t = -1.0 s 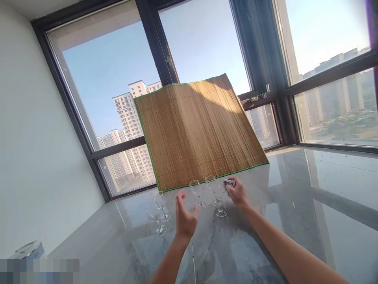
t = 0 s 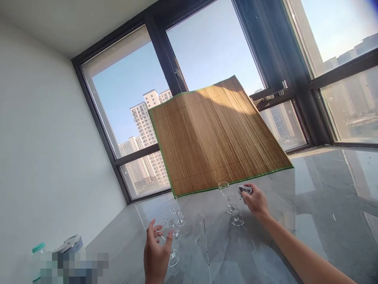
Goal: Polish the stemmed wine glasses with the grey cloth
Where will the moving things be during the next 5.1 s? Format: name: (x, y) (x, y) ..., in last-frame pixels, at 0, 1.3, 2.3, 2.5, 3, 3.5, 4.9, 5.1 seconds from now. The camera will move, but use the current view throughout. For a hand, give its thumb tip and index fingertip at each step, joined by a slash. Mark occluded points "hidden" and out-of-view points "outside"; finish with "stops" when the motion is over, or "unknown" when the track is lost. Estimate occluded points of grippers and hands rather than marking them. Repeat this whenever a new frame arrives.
grey cloth: (245, 190) (245, 189) (244, 190) (244, 189) (244, 190) (243, 190) (243, 194) (231, 197)
stemmed wine glass: (226, 196) (228, 196) (191, 204) (185, 205) (180, 208) (178, 209) stops
stemmed wine glass: (234, 208) (234, 207) (196, 212) (189, 211) (185, 215) stops
left hand: (170, 229)/(155, 220) (233, 186)/(228, 189) (194, 197)/(195, 197) (187, 198)/(188, 198) (181, 203)/(181, 204) (176, 202)/(180, 195) (159, 249)/(160, 242) (162, 252)/(162, 241)

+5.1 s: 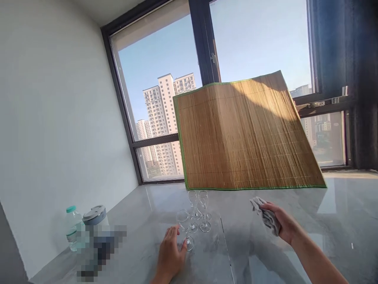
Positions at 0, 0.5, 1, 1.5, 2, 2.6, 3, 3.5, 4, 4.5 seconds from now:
grey cloth: (259, 206) (227, 204) (244, 210) (234, 209) (230, 209) (238, 207) (243, 206) (243, 205) (230, 211) (239, 203)
stemmed wine glass: (185, 230) (183, 231) (184, 232) (184, 230) (206, 232) (223, 214) (224, 214) (224, 214) (224, 211) (232, 212)
left hand: (183, 241)/(182, 231) (187, 246)/(185, 241) (184, 242)/(183, 243) (185, 237)/(184, 229) (210, 238)/(204, 224) (227, 218)/(220, 204) (228, 217)/(220, 204) (229, 219)/(221, 206) (224, 218)/(219, 207) (229, 223)/(226, 208)

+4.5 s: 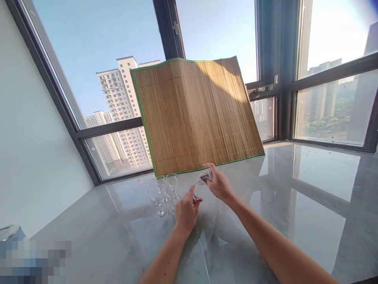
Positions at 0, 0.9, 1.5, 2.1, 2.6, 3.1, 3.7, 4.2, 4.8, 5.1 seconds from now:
grey cloth: (206, 177) (210, 180) (199, 192) (217, 178) (220, 175) (218, 178) (217, 178) (217, 179) (199, 187) (199, 188)
stemmed wine glass: (158, 203) (158, 203) (158, 203) (158, 203) (158, 203) (156, 197) (159, 191) (168, 196) (171, 204) (183, 210)
stemmed wine glass: (200, 187) (194, 188) (194, 192) (211, 176) (214, 174) stops
left hand: (198, 198)/(194, 185) (198, 193)/(194, 185) (194, 191)/(188, 184) (185, 192)/(175, 181) (160, 185)/(146, 177) (158, 188)/(145, 186) (168, 185)/(148, 175) (177, 187)/(159, 176) (175, 197)/(163, 181) (187, 201)/(182, 185)
right hand: (208, 180)/(204, 167) (205, 177)/(205, 167) (195, 200)/(193, 185) (213, 183)/(213, 174) (218, 179)/(223, 169) (216, 182)/(222, 170) (215, 183)/(220, 172) (214, 181)/(222, 172) (197, 194)/(197, 183) unknown

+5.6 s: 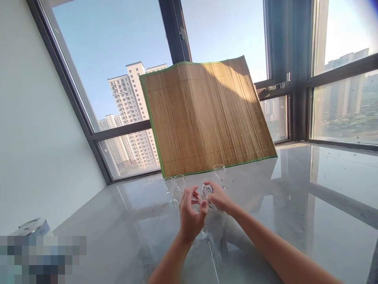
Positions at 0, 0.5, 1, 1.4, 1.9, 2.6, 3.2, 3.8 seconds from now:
grey cloth: (207, 191) (211, 186) (218, 196) (212, 179) (220, 193) (218, 206) (219, 210) (234, 201)
stemmed wine glass: (199, 211) (206, 206) (204, 200) (205, 198) (208, 199) (200, 196) (202, 199) (227, 185)
stemmed wine glass: (180, 194) (180, 194) (180, 194) (180, 194) (180, 194) (180, 194) (180, 194) (173, 201)
left hand: (205, 200)/(200, 188) (214, 202)/(199, 185) (210, 199)/(198, 187) (210, 205)/(203, 186) (208, 205)/(205, 186) (207, 197)/(194, 183) (207, 201)/(195, 185) (181, 196)/(169, 189)
right hand: (205, 197)/(202, 187) (207, 184)/(206, 170) (213, 191)/(207, 176) (213, 183)/(208, 165) (217, 191)/(206, 173) (211, 204)/(198, 188) (214, 210)/(196, 192) (230, 192)/(230, 181)

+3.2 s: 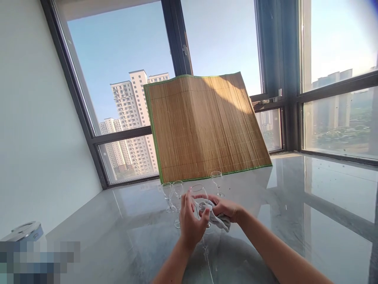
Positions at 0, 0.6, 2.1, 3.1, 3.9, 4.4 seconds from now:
grey cloth: (216, 216) (231, 208) (198, 205) (200, 203) (200, 207) (205, 204)
stemmed wine glass: (200, 204) (224, 191) stops
stemmed wine glass: (178, 205) (175, 204) (189, 203) (191, 200) (196, 202) (203, 195)
left hand: (205, 206)/(194, 191) (180, 202)/(168, 194) (187, 211)/(192, 198) (193, 206)/(188, 192) (190, 202)/(190, 197) (169, 200)/(160, 197)
right hand: (211, 216)/(194, 197) (227, 199)/(227, 188) (198, 208)/(193, 194) (196, 201)/(200, 191) (198, 210)/(200, 196) (206, 204)/(208, 195)

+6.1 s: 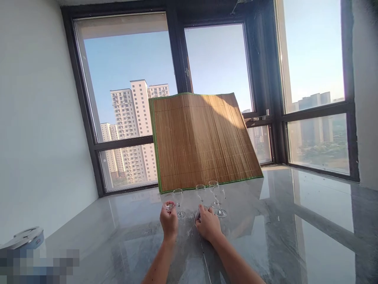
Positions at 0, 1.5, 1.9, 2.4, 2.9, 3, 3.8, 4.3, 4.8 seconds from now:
grey cloth: (198, 215) (204, 209) (201, 211) (200, 212) (205, 206) (197, 214) (197, 226) (204, 214) (209, 227)
stemmed wine glass: (169, 206) (189, 211) (189, 212) (189, 214) (181, 202) (181, 202) (195, 215) (204, 207) (205, 207)
left hand: (174, 205)/(173, 204) (185, 215)/(187, 218) (183, 215)/(186, 216) (182, 214)/(185, 217) (185, 209)/(187, 212) (188, 209)/(189, 208) unknown
right hand: (201, 220)/(199, 208) (208, 212)/(206, 194) (201, 207)/(199, 199) (200, 209)/(205, 197) (203, 203)/(210, 195) (199, 208)/(204, 197) (193, 218)/(194, 207) (205, 210)/(208, 201) (209, 214)/(215, 205)

